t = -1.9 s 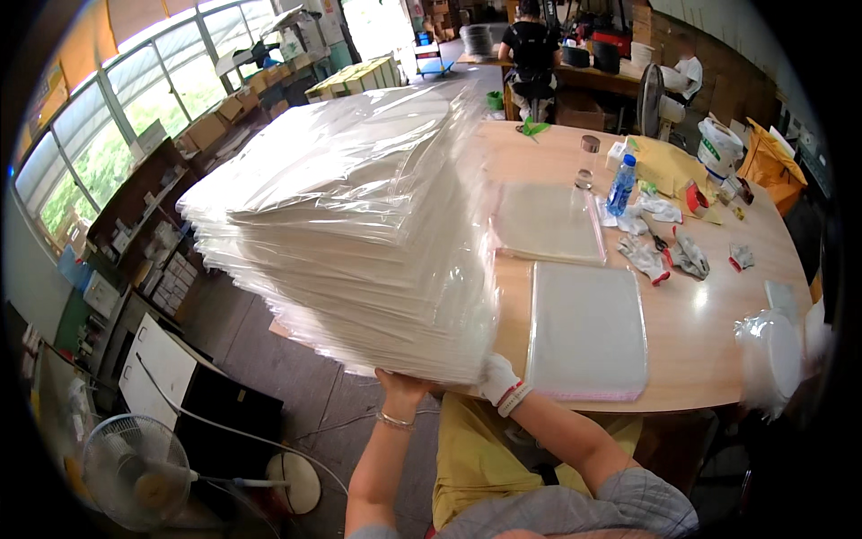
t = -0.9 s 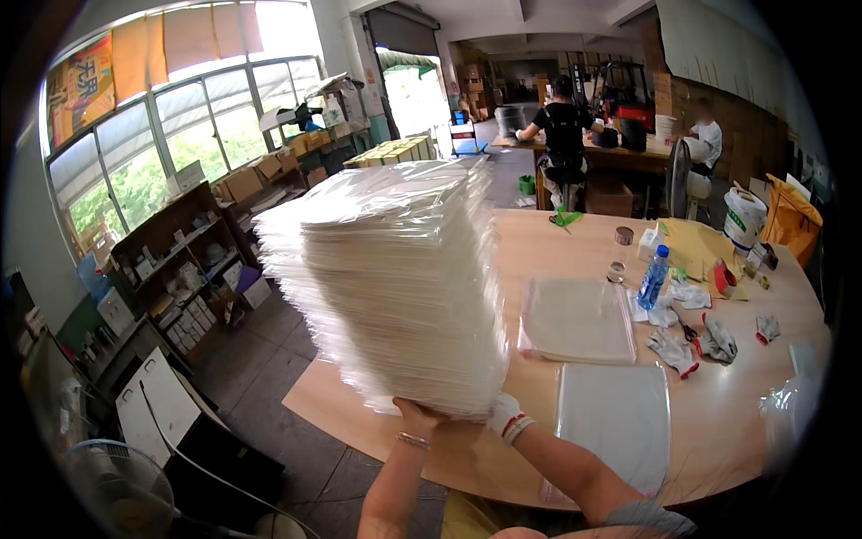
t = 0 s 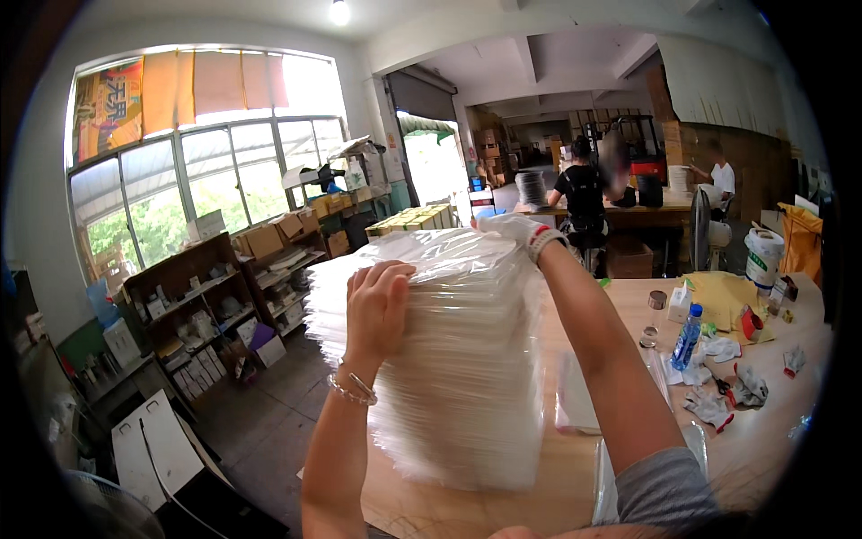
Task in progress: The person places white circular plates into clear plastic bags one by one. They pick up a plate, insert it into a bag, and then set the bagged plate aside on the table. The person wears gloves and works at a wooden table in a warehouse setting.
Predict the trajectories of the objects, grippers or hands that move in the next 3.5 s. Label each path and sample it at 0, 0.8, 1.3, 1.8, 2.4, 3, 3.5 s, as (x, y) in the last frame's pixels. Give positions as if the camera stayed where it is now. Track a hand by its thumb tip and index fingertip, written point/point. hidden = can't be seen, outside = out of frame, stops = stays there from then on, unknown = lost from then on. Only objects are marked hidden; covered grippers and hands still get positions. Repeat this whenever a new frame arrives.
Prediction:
tall stack of bagged plates: (438, 350) (438, 359) (437, 357) (440, 348) (442, 329) (451, 309) (451, 304)
left hand: (405, 275)/(411, 270) (413, 482)/(427, 481) (430, 466)/(447, 459) (435, 458)/(458, 451) unknown
right hand: (474, 213)/(485, 217) (547, 473)/(535, 476) (503, 490)/(499, 489) (492, 475)/(488, 476) (485, 449)/(484, 447) (474, 423)/(487, 415) (471, 412)/(481, 402)

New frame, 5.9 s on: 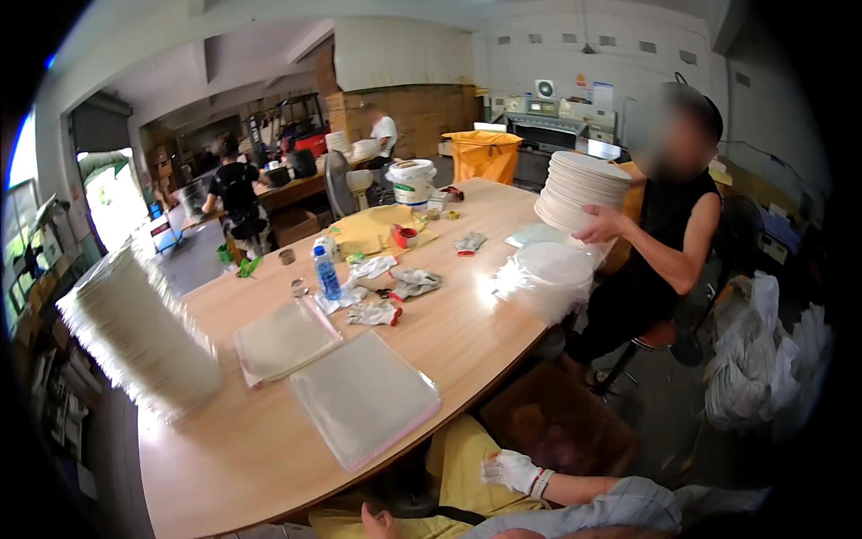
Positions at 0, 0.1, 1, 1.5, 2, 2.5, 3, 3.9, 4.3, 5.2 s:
stack of white round plates: (582, 195) (582, 195) (582, 195) (472, 318) (476, 315) (469, 322) (474, 322) (462, 322) (459, 325) (471, 319)
left hand: (387, 509)/(364, 502) (390, 510)/(368, 502) (393, 515)/(370, 507) (395, 519)/(377, 509) (394, 519)/(380, 511) (421, 383)/(421, 387) (437, 369)/(449, 365) (397, 323)/(417, 330) (400, 351)/(417, 347) (384, 338)/(389, 341)
right hand: (496, 459)/(489, 458) (497, 460)/(491, 459) (492, 444)/(489, 443) (505, 330)/(502, 319) (523, 296)/(517, 291) (520, 320)/(516, 320) (518, 307)/(507, 314) (522, 331)/(512, 333) (506, 310)/(496, 311) (546, 323)/(548, 309)

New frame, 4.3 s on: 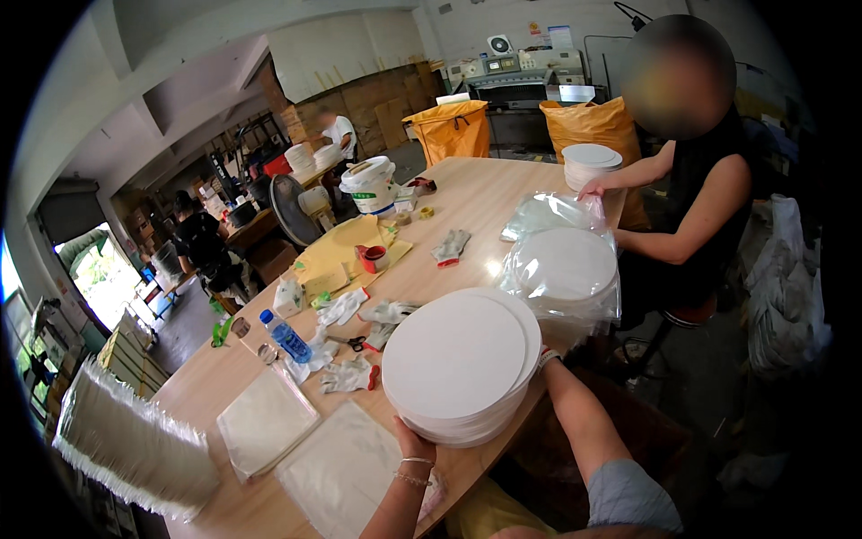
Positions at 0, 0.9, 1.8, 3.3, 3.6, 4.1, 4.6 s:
white round plate: hidden hidden (462, 346) (359, 489) (359, 485) (470, 522) (411, 504)
left hand: (392, 416)/(414, 401) (366, 410)/(376, 406) outside (340, 511)/(320, 506) (339, 506)/(318, 498) (370, 514)/(368, 510) (346, 519)/(351, 519)
right hand: (518, 327)/(506, 330) (573, 367)/(574, 348) (537, 306)/(528, 307) (403, 473)/(395, 454) (409, 461)/(401, 453) (531, 508)/(519, 502) (469, 517)/(462, 509)

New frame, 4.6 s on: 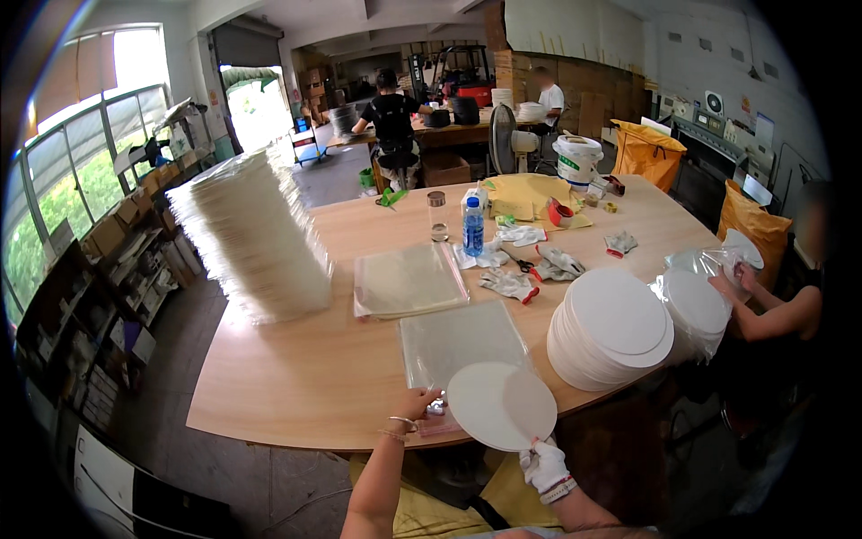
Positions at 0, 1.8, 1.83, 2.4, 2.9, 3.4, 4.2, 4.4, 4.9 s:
white round plate: (501, 406) (486, 384) (488, 386) (480, 382) (479, 383) (477, 386) stops
clear plastic bag: (462, 353) (486, 397) (486, 399) (482, 399) (482, 402) (477, 404) (477, 391) stops
left hand: (437, 391)/(437, 395) (439, 414)/(439, 404) (437, 412)/(438, 403) (442, 465)/(445, 470) (431, 474)/(445, 475) (423, 472)/(438, 477) (421, 451)/(424, 448) (411, 446)/(412, 449) (410, 435)/(409, 444)
right hand: (534, 441)/(533, 432) (535, 371)/(541, 370) (534, 370)/(540, 369) (523, 413)/(520, 408) (447, 476)/(450, 470) (686, 465)/(692, 453) (544, 422)/(545, 419) (543, 413)/(546, 415) (539, 402)/(544, 405)

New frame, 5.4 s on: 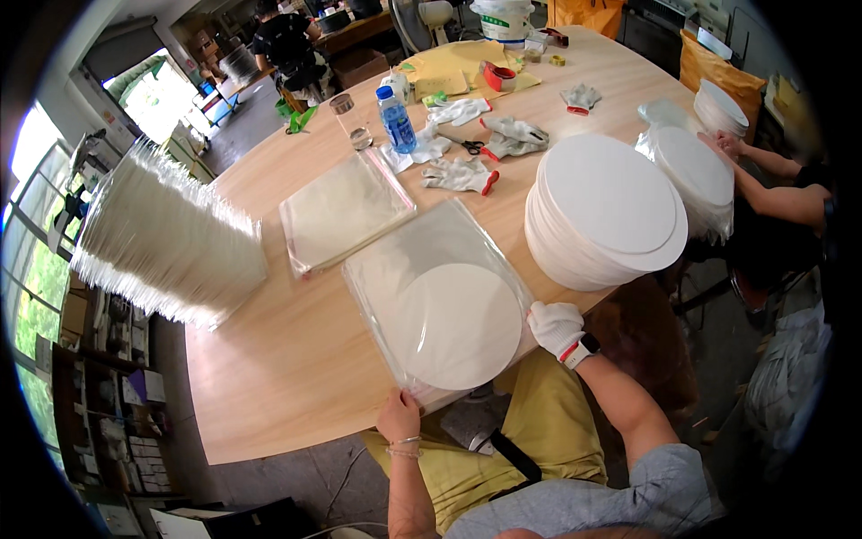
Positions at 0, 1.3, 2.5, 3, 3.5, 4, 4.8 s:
white round plate: (458, 326) (454, 328) (427, 356) (316, 399) (310, 399) (306, 411) (306, 411)
clear plastic bag: (454, 327) (452, 331) (428, 364) (316, 406) (307, 405) (303, 417) (303, 417)
white round plate: hidden hidden hidden hidden (607, 186) (608, 190) (505, 283)
left hand: (407, 392)/(402, 399) (458, 380)/(463, 378) (413, 408)/(410, 390) (321, 443)/(317, 432) (333, 426)/(307, 415) (361, 426)/(357, 416) (472, 353)/(471, 333)
right hand: (532, 314)/(542, 320) (529, 337)/(535, 326) (535, 313)/(531, 304) (533, 315)/(532, 300) (542, 315)/(542, 301) (633, 259)/(630, 240) (613, 294)/(633, 256)

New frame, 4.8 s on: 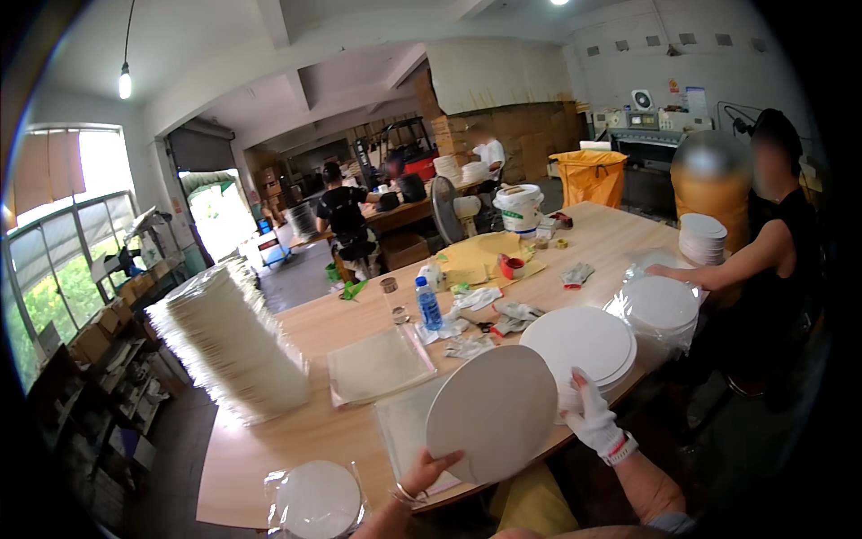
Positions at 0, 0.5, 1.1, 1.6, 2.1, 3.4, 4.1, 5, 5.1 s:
white round plate: (490, 414) (447, 429) (520, 458) (496, 497) (484, 456) (454, 460) (442, 452) (438, 456) (437, 459)
clear plastic bag: (411, 431) (411, 431) (411, 431) (430, 418) (428, 420) (450, 463) (444, 465) stops
left hand: (460, 454)/(462, 443) (417, 448)/(407, 437) (435, 463)/(428, 440) (441, 462)/(441, 460) (421, 456)/(426, 455) (501, 514)/(494, 501) (433, 525)/(442, 526) outside outside
right hand: (566, 410)/(577, 380) (496, 413)/(491, 401) (572, 457)/(564, 446) (551, 492)/(539, 484) (523, 483)/(522, 480) (477, 494)/(467, 490) (506, 450)/(504, 445) (483, 532)/(486, 529) (599, 475)/(600, 476)

